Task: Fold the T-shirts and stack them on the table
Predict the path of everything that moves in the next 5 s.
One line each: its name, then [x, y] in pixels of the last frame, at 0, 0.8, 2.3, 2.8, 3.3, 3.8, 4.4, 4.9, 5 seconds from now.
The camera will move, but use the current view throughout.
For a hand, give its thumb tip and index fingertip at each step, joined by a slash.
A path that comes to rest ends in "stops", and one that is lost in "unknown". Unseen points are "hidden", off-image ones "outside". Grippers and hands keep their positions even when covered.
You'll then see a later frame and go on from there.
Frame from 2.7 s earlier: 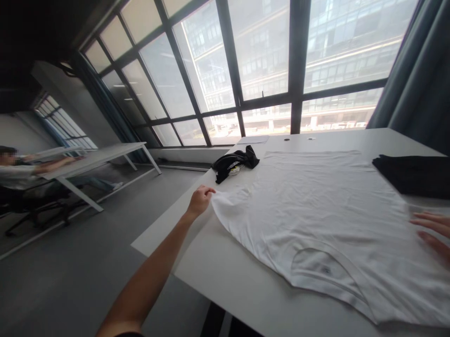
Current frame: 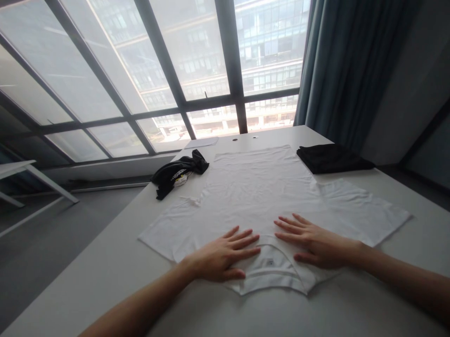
white T-shirt: [259, 206] [259, 206] [258, 214] [257, 214] [257, 215] [258, 213] [255, 214] [257, 212] [256, 210]
left hand: [246, 279]/[263, 250] [229, 252]/[238, 229] [241, 151]/[247, 150] [226, 150]/[232, 149] [210, 153]/[215, 154] [240, 156]/[242, 153] [227, 162]/[233, 158] [224, 166]/[226, 161] [240, 168]/[242, 163]
right hand: [296, 258]/[275, 234] [297, 257]/[279, 232] [261, 147]/[253, 149] [272, 141]/[265, 144] [290, 141]/[281, 143] [257, 154]/[252, 154] [263, 162]/[258, 162] [284, 157]/[280, 153] [267, 166]/[264, 159]

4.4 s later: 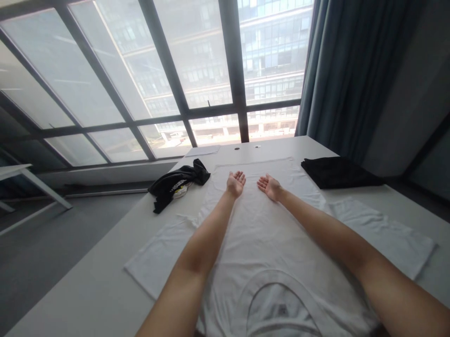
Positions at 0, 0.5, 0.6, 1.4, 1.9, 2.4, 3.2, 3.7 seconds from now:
left hand: [230, 173]/[236, 169] [227, 177]/[229, 171] [244, 180]/[246, 175] [258, 217]/[257, 205] [242, 208]/[243, 198] [237, 209]/[232, 198] stops
right hand: [267, 174]/[262, 173] [290, 170]/[285, 165] [272, 179]/[269, 172] [296, 203]/[296, 194] [257, 202]/[257, 192] [244, 205]/[245, 198] stops

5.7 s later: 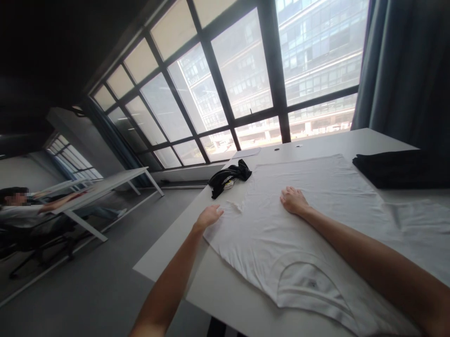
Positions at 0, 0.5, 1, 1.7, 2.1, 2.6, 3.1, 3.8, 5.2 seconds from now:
white T-shirt: [307, 223] [304, 222] [301, 222] [297, 218] [292, 216] [280, 219] [289, 219] [295, 223] [291, 222]
left hand: [224, 211]/[222, 207] [207, 228]/[201, 230] [207, 225]/[205, 224] [207, 228]/[204, 227] [206, 226]/[205, 226] [224, 213]/[228, 210] [259, 231]/[263, 215] [233, 205]/[241, 201] [246, 210]/[251, 205]
right hand: [282, 197]/[282, 193] [282, 197]/[283, 194] [278, 196]/[276, 191] [251, 218]/[245, 209] [236, 214]/[232, 209] [232, 193]/[235, 205] [252, 200]/[250, 203] [259, 201]/[255, 198] [269, 234]/[269, 239]

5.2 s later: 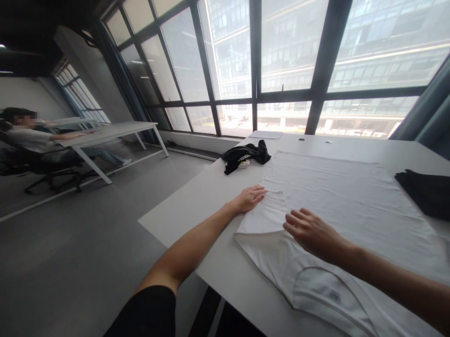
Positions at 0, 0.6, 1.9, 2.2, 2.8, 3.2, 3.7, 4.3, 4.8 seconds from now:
left hand: [263, 196]/[268, 192] [270, 205]/[275, 196] [264, 195]/[267, 186] [268, 206]/[269, 193] [266, 218]/[270, 205] [260, 193]/[262, 186] [271, 205]/[271, 192] [275, 208]/[272, 191] [279, 215]/[279, 198]
right hand: [292, 230]/[291, 235] [282, 192]/[281, 189] [271, 204]/[268, 193] [271, 204]/[268, 193] [271, 204]/[267, 194] [271, 204]/[267, 194] [272, 204]/[267, 192] [287, 199]/[286, 200] [281, 198]/[274, 191]

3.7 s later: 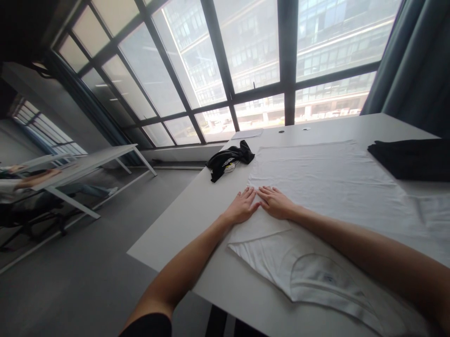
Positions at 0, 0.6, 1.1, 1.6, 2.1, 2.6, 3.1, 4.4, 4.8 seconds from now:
white T-shirt: [312, 210] [311, 211] [312, 210] [312, 210] [312, 210] [312, 210] [312, 210] [304, 202] [304, 199]
left hand: [260, 204]/[258, 191] [263, 207]/[259, 190] [269, 213]/[267, 195] [272, 215]/[274, 199] [272, 218]/[274, 199] [263, 200]/[263, 190] [265, 204]/[266, 190] [280, 211]/[285, 196] [407, 227]/[412, 211]
right hand: [260, 203]/[254, 192] [274, 194]/[273, 196] [269, 195]/[262, 189] [269, 194]/[262, 189] [272, 193]/[263, 185] [270, 191]/[266, 190] [270, 193]/[264, 189] outside outside

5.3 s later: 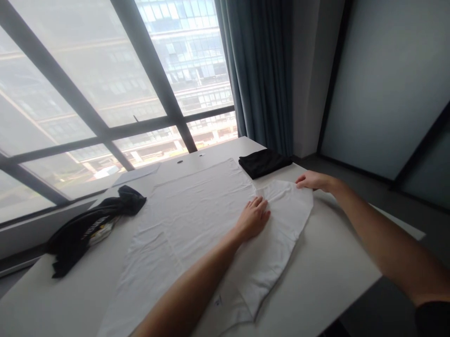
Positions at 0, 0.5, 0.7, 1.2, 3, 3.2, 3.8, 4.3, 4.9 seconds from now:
left hand: [269, 212]/[270, 203] [256, 188]/[259, 187] [256, 198]/[255, 188] [246, 202]/[244, 186] [240, 214]/[244, 201] [237, 213]/[244, 197] [287, 239]/[286, 232] [293, 246]/[293, 249] [280, 223]/[270, 206]
right hand: [295, 188]/[294, 188] [259, 202]/[254, 197] [262, 196]/[257, 195] [264, 193]/[256, 191] [256, 189]/[255, 191] [256, 189]/[256, 192] [256, 189]/[256, 192] [256, 190]/[257, 191] [258, 187]/[256, 188]

